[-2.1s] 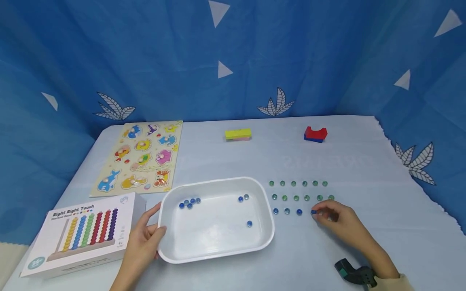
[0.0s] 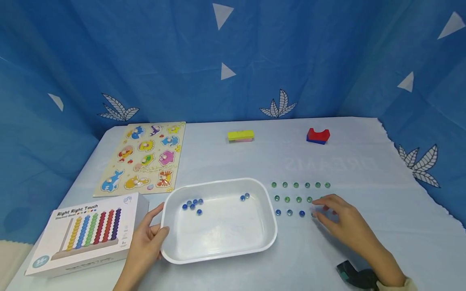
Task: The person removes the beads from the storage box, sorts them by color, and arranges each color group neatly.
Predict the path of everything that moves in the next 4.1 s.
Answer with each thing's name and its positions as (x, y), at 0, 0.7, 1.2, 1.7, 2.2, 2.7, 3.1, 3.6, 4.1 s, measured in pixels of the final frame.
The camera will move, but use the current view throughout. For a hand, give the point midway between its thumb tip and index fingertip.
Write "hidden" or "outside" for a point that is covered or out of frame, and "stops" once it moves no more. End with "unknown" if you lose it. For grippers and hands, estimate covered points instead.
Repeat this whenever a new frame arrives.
blue glass bead: hidden hidden hidden (187, 206) (192, 198) (284, 194) (327, 213) stops
right hand: (313, 212) (202, 191) (185, 204) (181, 215) (189, 202) (283, 198) (327, 217) stops

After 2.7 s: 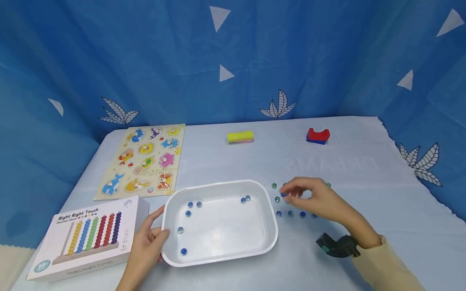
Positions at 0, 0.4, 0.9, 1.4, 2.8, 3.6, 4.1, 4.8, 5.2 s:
blue glass bead: (283, 195) (328, 213) (329, 213) (329, 214) (322, 214) (327, 214) stops
right hand: (282, 199) (328, 217) (329, 218) (328, 218) (313, 202) (326, 218) (325, 218) (326, 217) (332, 206)

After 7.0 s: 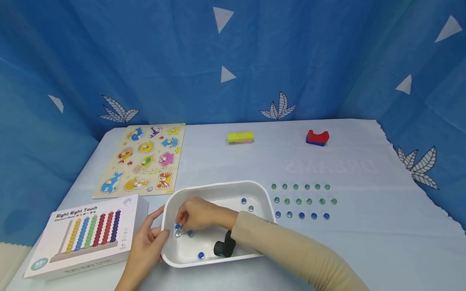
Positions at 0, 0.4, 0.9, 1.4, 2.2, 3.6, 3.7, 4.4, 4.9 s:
blue glass bead: (178, 226) (188, 205) (278, 195) (350, 212) (340, 215) stops
right hand: (178, 230) (185, 209) (277, 197) (349, 213) (338, 218) (339, 194) (327, 192) (207, 217) (204, 215)

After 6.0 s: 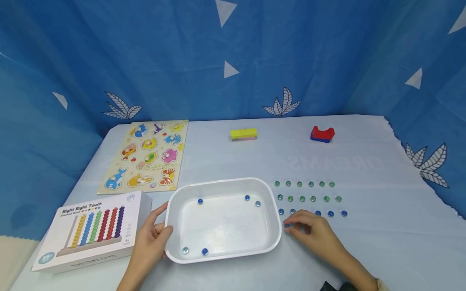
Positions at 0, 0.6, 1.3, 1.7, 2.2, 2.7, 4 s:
blue glass bead: (200, 201) (200, 201) (200, 201) (200, 201) (200, 201) (200, 201) (191, 209)
right hand: (285, 230) (281, 233) (282, 233) (283, 233) (284, 234) (275, 205) (185, 212)

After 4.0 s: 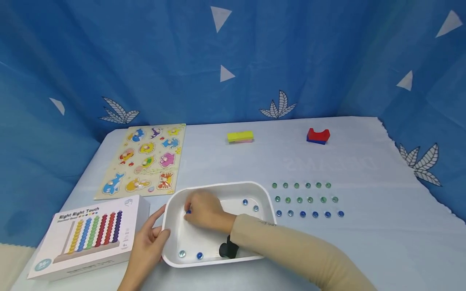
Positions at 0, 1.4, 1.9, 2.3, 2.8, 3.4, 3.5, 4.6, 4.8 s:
blue glass bead: (189, 211) (298, 229) (293, 229) (294, 228) (294, 228) (294, 228) (293, 225) (294, 230) (294, 230)
right hand: (183, 215) (297, 233) (294, 233) (292, 233) (292, 233) (293, 233) (297, 228) (294, 236) (294, 236)

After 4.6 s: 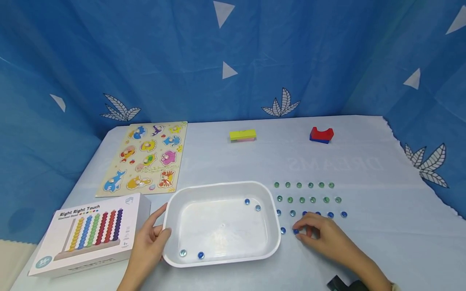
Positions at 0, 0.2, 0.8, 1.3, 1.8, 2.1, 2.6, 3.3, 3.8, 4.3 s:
blue glass bead: (247, 201) (247, 201) (247, 201) (247, 201) (247, 201) (247, 201) (247, 201) (210, 207) (243, 203) (312, 225)
right hand: (296, 236) (296, 237) (298, 234) (264, 191) (239, 192) (237, 195) (220, 207) (209, 210) (243, 205) (310, 228)

